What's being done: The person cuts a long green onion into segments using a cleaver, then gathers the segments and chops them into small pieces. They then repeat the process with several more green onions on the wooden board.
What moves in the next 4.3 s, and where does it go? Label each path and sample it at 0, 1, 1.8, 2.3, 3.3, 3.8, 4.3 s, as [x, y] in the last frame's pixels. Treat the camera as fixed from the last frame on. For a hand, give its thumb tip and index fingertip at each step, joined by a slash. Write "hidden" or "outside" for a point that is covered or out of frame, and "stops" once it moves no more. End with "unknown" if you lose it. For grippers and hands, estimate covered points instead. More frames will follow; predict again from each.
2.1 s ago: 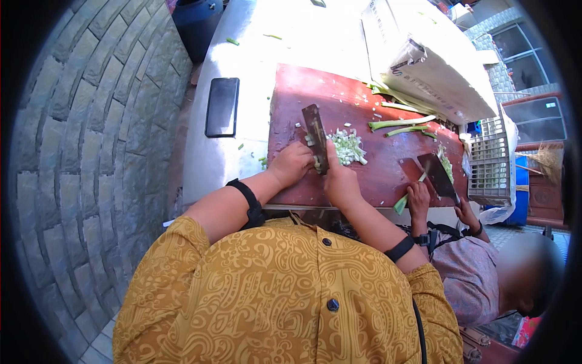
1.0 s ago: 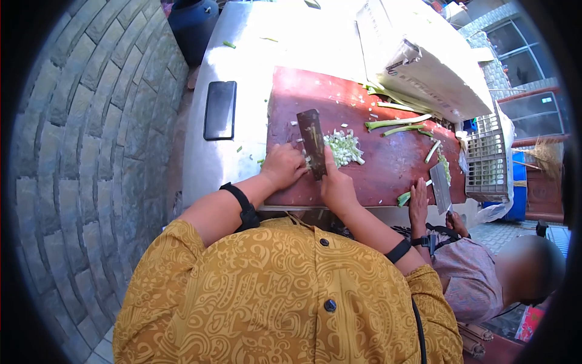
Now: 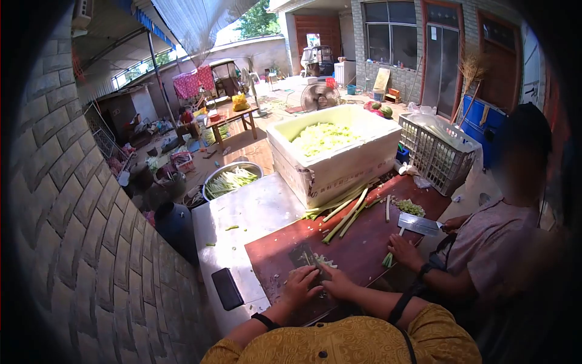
steel cleaver with dark handle: [307, 262] [320, 276] [317, 259] [347, 263] [337, 261] [329, 265] [321, 268]
left hand: [321, 286]/[317, 271] [292, 265]/[288, 259] [308, 265]/[314, 265] [310, 294]/[297, 268] [319, 263]/[320, 253] [314, 285]/[298, 263] [319, 263]/[307, 255]
right hand: [324, 282]/[319, 262] [339, 287]/[330, 270] [330, 272]/[326, 256] [355, 277]/[356, 261] [348, 274]/[345, 257] [344, 277]/[339, 261] [329, 282]/[326, 266]

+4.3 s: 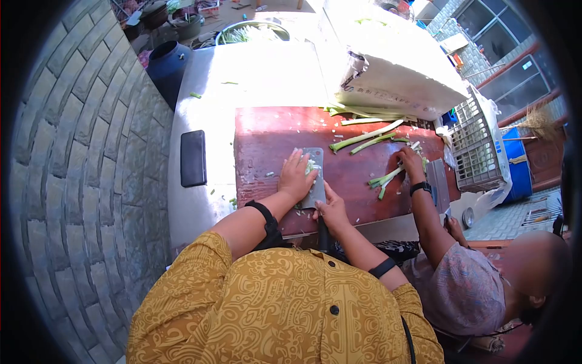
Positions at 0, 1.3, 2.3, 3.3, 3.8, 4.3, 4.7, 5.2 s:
steel cleaver with dark handle: [315, 180] [339, 162] [419, 40] [349, 216] [331, 210] [317, 200] [304, 195] [288, 193]
pile of chopped green onion: [309, 169] [342, 154] hidden hidden hidden hidden hidden hidden
left hand: [315, 172]/[306, 155] [283, 185]/[277, 161] [282, 193]/[275, 166] [304, 221]/[315, 189] [312, 210]/[313, 181] [301, 198]/[290, 170] unknown
right hand: [316, 203]/[321, 180] [349, 189]/[349, 167] [422, 54]/[429, 44] [351, 242]/[360, 221] [333, 237]/[342, 215] [320, 226]/[328, 204] [304, 221]/[310, 198] [297, 216]/[297, 196]

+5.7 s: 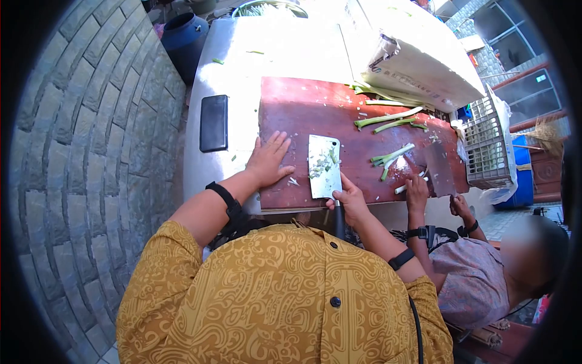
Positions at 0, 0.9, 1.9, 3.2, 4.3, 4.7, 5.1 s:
steel cleaver with dark handle: [325, 167] [302, 173] [315, 158] [496, 37] [366, 166] [366, 171] [362, 171]
left hand: [291, 171]/[288, 140] [306, 160]/[297, 138] [288, 156]/[287, 151] [303, 165]/[300, 142] [304, 148]/[302, 140] [361, 131]/[360, 120] [361, 129]/[360, 121]
right hand: [333, 194]/[335, 171] [312, 197]/[313, 171] [327, 186]/[326, 161] [486, 52]/[502, 49] [374, 191]/[373, 170] [371, 195]/[373, 177] [366, 196]/[370, 177]

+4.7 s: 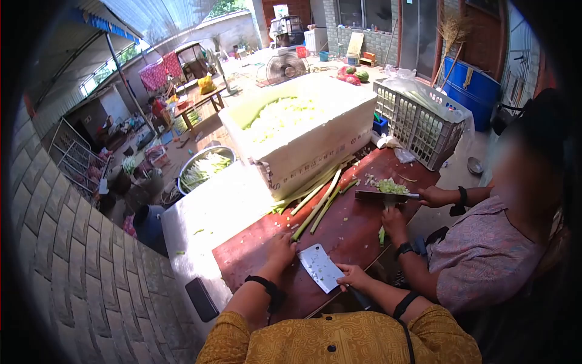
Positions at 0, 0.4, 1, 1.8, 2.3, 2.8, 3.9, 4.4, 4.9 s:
steel cleaver with dark handle: [321, 268] [322, 268] [323, 272] [307, 277] [286, 293] [273, 286] [339, 261] [326, 266] [317, 267]
long green onion stalk: [317, 206] [320, 204] [280, 242] [274, 285] [279, 283] [273, 301] [293, 249] [279, 273] [277, 277]
left hand: [296, 243]/[291, 236] [298, 240]/[295, 234] [246, 286]/[246, 281] [242, 316]/[237, 308] [248, 317]/[244, 308] [252, 320]/[252, 311] [287, 267]/[281, 256] [270, 287]/[269, 275] [285, 278]/[280, 268]
right hand: [337, 282]/[332, 266] [337, 283]/[333, 266] [342, 284]/[334, 269] [330, 291]/[319, 270] [316, 302]/[295, 287] [300, 295]/[279, 281] [356, 281]/[352, 258] [343, 281]/[340, 261] [333, 280]/[331, 262]

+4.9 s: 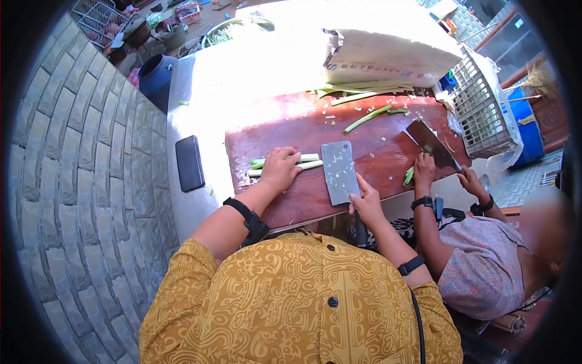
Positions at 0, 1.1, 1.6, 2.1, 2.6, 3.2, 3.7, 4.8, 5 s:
steel cleaver with dark handle: [340, 173] [335, 162] [334, 164] [325, 156] [321, 155] [323, 156] [327, 162] [321, 156] [316, 148]
left hand: [299, 169]/[299, 155] [298, 166]/[300, 158] [298, 166]/[299, 160] [298, 165]/[299, 160] [295, 171]/[295, 154] [263, 180]/[261, 164] [263, 180]/[261, 167] stops
right hand: [351, 196]/[356, 175] [349, 182]/[350, 160] [348, 183]/[347, 162] [337, 176]/[337, 154] [331, 178]/[332, 155] [337, 181]/[335, 161] [342, 192]/[342, 172] [341, 184]/[342, 164] [336, 176]/[338, 157]

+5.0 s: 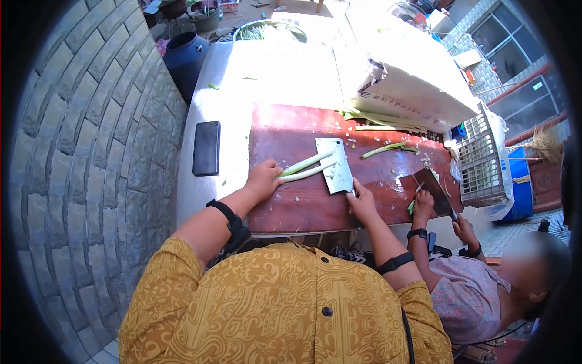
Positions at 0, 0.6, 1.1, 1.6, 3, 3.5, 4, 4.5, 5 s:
steel cleaver with dark handle: [335, 166] [337, 174] [328, 166] [325, 175] [311, 166] [314, 175] [302, 164] [307, 179] [314, 177]
long green onion stalk: [304, 168] [306, 172] [308, 170] [308, 175] [303, 170] [302, 171] [301, 166] [320, 158] [318, 158]
left hand: [282, 181]/[282, 174] [283, 178]/[289, 172] [283, 177]/[288, 172] [282, 178]/[288, 172] [275, 180]/[275, 172] [275, 180]/[276, 173] [275, 180]/[276, 173] [329, 177]/[318, 140] [335, 172]/[327, 145]
right hand: [348, 195]/[352, 178] [355, 202]/[357, 183] [348, 193]/[349, 173] [344, 204]/[346, 185] [328, 195]/[332, 177] [332, 204]/[337, 184] [320, 191]/[325, 171] [321, 201]/[322, 183] [323, 204]/[323, 192]

